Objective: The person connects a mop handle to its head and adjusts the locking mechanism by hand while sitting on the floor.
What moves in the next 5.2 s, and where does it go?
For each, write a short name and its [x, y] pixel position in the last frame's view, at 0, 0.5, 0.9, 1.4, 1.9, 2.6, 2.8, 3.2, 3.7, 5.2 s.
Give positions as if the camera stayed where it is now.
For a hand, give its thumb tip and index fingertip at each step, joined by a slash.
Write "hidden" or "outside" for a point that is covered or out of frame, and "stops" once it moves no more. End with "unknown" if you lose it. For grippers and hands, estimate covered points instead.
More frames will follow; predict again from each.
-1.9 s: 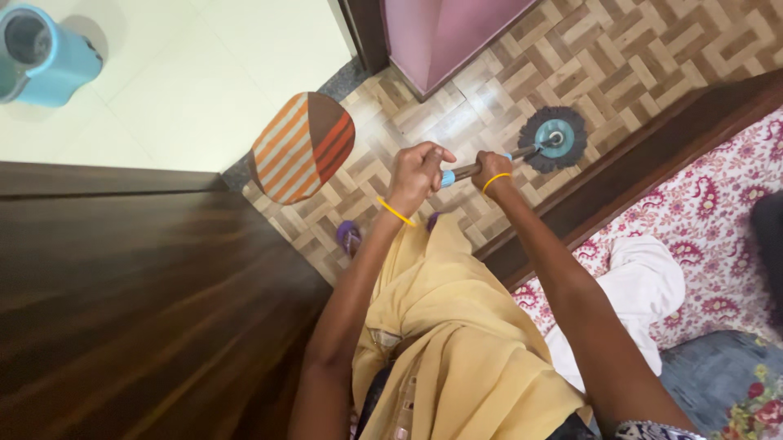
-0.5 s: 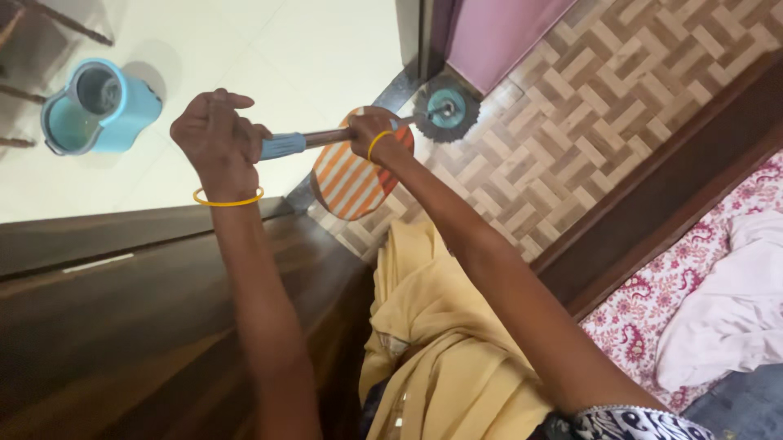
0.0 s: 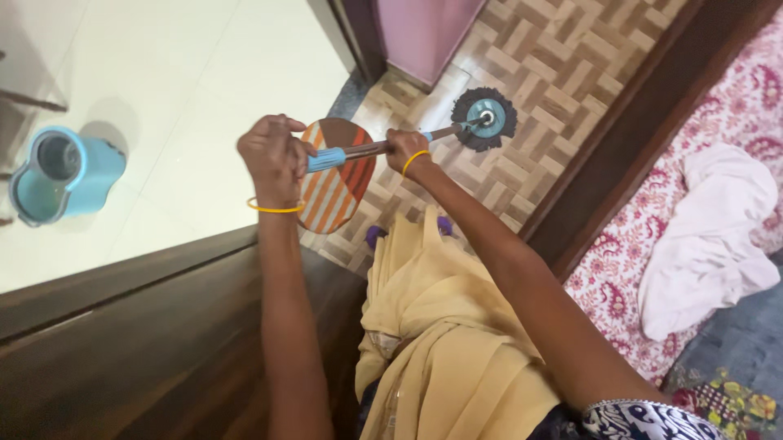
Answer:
blue spin mop: [428, 136] [517, 132] [494, 109] [462, 116] [455, 149] [481, 63] [525, 64] [563, 51] [558, 72] [674, 255]
dark wooden door with metal handle: [165, 354] [165, 354] [165, 354] [165, 354] [165, 354] [165, 354] [165, 354] [165, 354] [165, 354] [382, 395]
left hand: [278, 113]/[297, 127] [432, 93]/[441, 110] [419, 56]/[428, 70] [397, 71]/[397, 87] [416, 21]/[411, 44] [396, 53]/[403, 63] [450, 82]/[456, 89] [507, 44]/[507, 57] outside outside
right hand: [388, 147]/[391, 144] [470, 135]/[473, 132] [464, 113]/[466, 111] [443, 119]/[447, 119] [437, 132]/[439, 134] [446, 93]/[449, 87] [492, 94]/[493, 84] [525, 81]/[527, 72] [519, 61]/[526, 65] outside

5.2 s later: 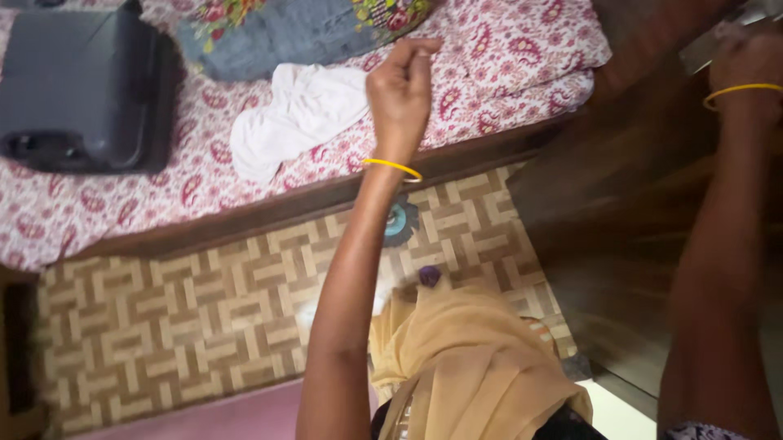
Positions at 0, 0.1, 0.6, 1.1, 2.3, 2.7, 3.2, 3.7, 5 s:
blue spin mop: [396, 220] [382, 192] [293, 164] [255, 182] [143, 274] [116, 268] [182, 252] [207, 242] [438, 167]
dark wooden door with metal handle: [648, 220] [632, 220] [548, 219] [511, 260] [483, 353] [424, 340] [490, 361] stops
left hand: [424, 48]/[435, 42] [405, 38]/[420, 36] [378, 45]/[393, 36] [386, 140]/[391, 134] [179, 319]/[179, 329] [136, 321]/[136, 322] [70, 282]/[85, 281] [70, 277]/[74, 291] [382, 196]/[377, 203]
right hand: [728, 35]/[737, 53] [727, 47]/[733, 64] [617, 136]/[641, 151] [525, 214]/[543, 222] [458, 401]/[485, 404] [372, 376]/[383, 389] [212, 258]/[220, 243] [245, 244]/[246, 243] [439, 168]/[443, 166]

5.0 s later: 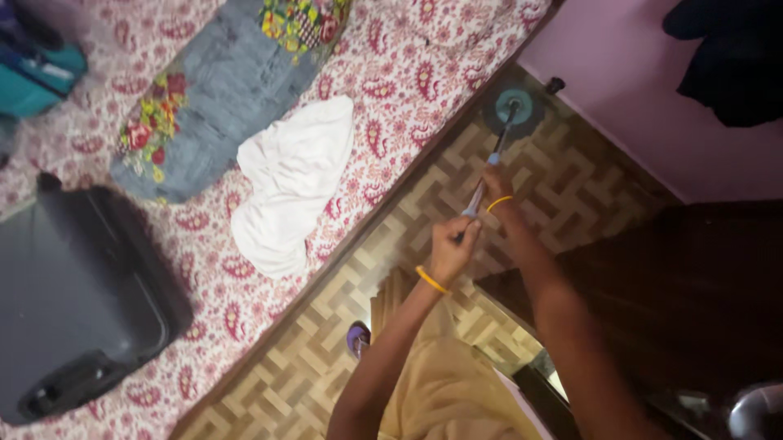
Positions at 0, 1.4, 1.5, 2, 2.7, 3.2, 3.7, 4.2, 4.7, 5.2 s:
blue spin mop: [494, 156] [447, 163] [460, 145] [474, 121] [584, 192] [599, 208] [527, 214] [376, 271] [403, 246] [491, 206]
left hand: [477, 224]/[474, 233] [390, 207]/[399, 209] [397, 176]/[408, 182] [383, 106]/[391, 120] [520, 188]/[524, 196] [544, 211]/[547, 220] [459, 239]/[467, 246] [293, 355]/[307, 357] [338, 315]/[347, 317] [435, 239]/[440, 249]
right hand: [479, 153]/[479, 149] [419, 194]/[423, 189] [426, 177]/[432, 171] [423, 141]/[428, 140] [526, 209]/[534, 208] [542, 219]/[549, 222] [474, 234]/[484, 231] [357, 281]/[359, 279] [387, 260]/[384, 260] [461, 216]/[461, 214]

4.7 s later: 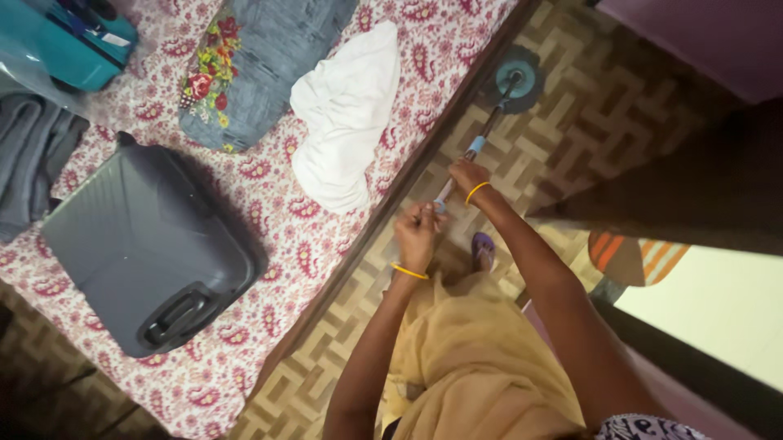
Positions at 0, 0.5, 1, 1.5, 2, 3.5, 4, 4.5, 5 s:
blue spin mop: [477, 143] [564, 90] [632, 142] [538, 201] [477, 266] [623, 173] [520, 248] [541, 271] [570, 303]
dark wooden door with metal handle: [691, 189] [691, 189] [691, 189] [691, 189] [691, 189] [691, 189] [691, 189] [691, 189] outside
left hand: [429, 205]/[436, 208] [515, 120]/[521, 132] [573, 157]/[577, 168] [484, 252]/[495, 262] [451, 351]/[463, 355] [586, 205]/[588, 215] [490, 311]/[489, 288] [644, 278]/[657, 254] [710, 228]/[729, 222]
right hand: [454, 173]/[452, 173] [525, 119]/[525, 117] [573, 167]/[582, 156] [491, 226]/[496, 218] [454, 275]/[454, 272] [570, 198]/[579, 185] [456, 260]/[470, 262] [694, 260]/[736, 254] outside

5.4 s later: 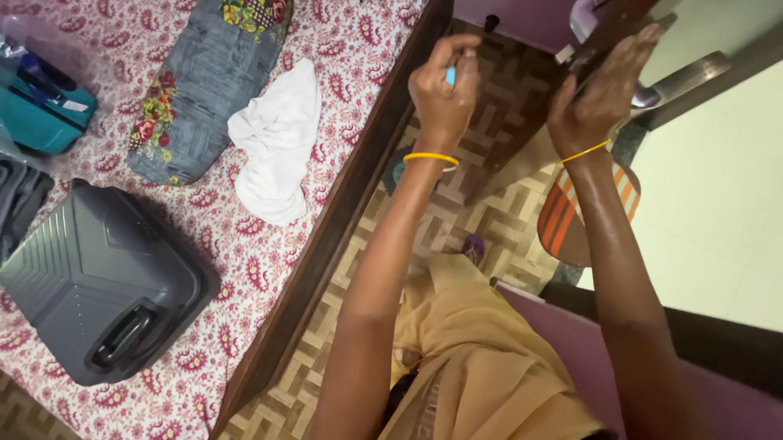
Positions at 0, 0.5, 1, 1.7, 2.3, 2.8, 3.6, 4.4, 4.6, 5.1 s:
blue spin mop: [401, 171] [425, 97] [435, 46] outside outside [661, 39] [575, 128] [562, 99] [574, 107] [609, 223]
dark wooden door with metal handle: [636, 73] [646, 12] outside outside outside outside stops
left hand: [466, 52]/[472, 41] outside outside outside outside [654, 42]/[634, 27] [645, 136]/[640, 121] [610, 166]/[596, 146] [649, 167]/[627, 150] [769, 242]/[735, 224]
right hand: [586, 80]/[636, 41] [563, 4]/outside outside outside outside outside [521, 182]/[510, 174] [528, 155]/[525, 166] [538, 161]/[537, 159] [591, 247]/[585, 246]

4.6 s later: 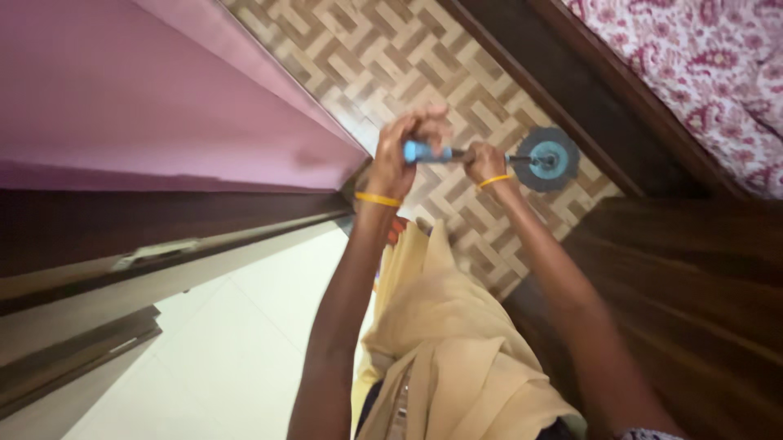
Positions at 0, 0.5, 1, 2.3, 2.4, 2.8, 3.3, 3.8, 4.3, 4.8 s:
blue spin mop: [509, 159] [376, 135] [342, 102] [501, 155] [516, 165] [493, 176] [358, 156] [320, 196] [275, 312] [296, 306]
left hand: [413, 116]/[440, 115] [302, 180]/[330, 177] [330, 173]/[339, 168] [418, 125]/[428, 143] [441, 132]/[450, 148] [413, 156]/[429, 168] [338, 213]/[352, 209] [305, 249]/[310, 243] [206, 386]/[220, 382] [217, 396]/[232, 395]
right hand: [467, 155]/[470, 157] [362, 163]/[366, 158] [355, 138]/[351, 137] [460, 156]/[465, 157] [474, 164]/[478, 166] [458, 174]/[462, 176] [370, 185]/[365, 175] [346, 206]/[343, 201] [280, 302]/[291, 297] [308, 299]/[310, 293]

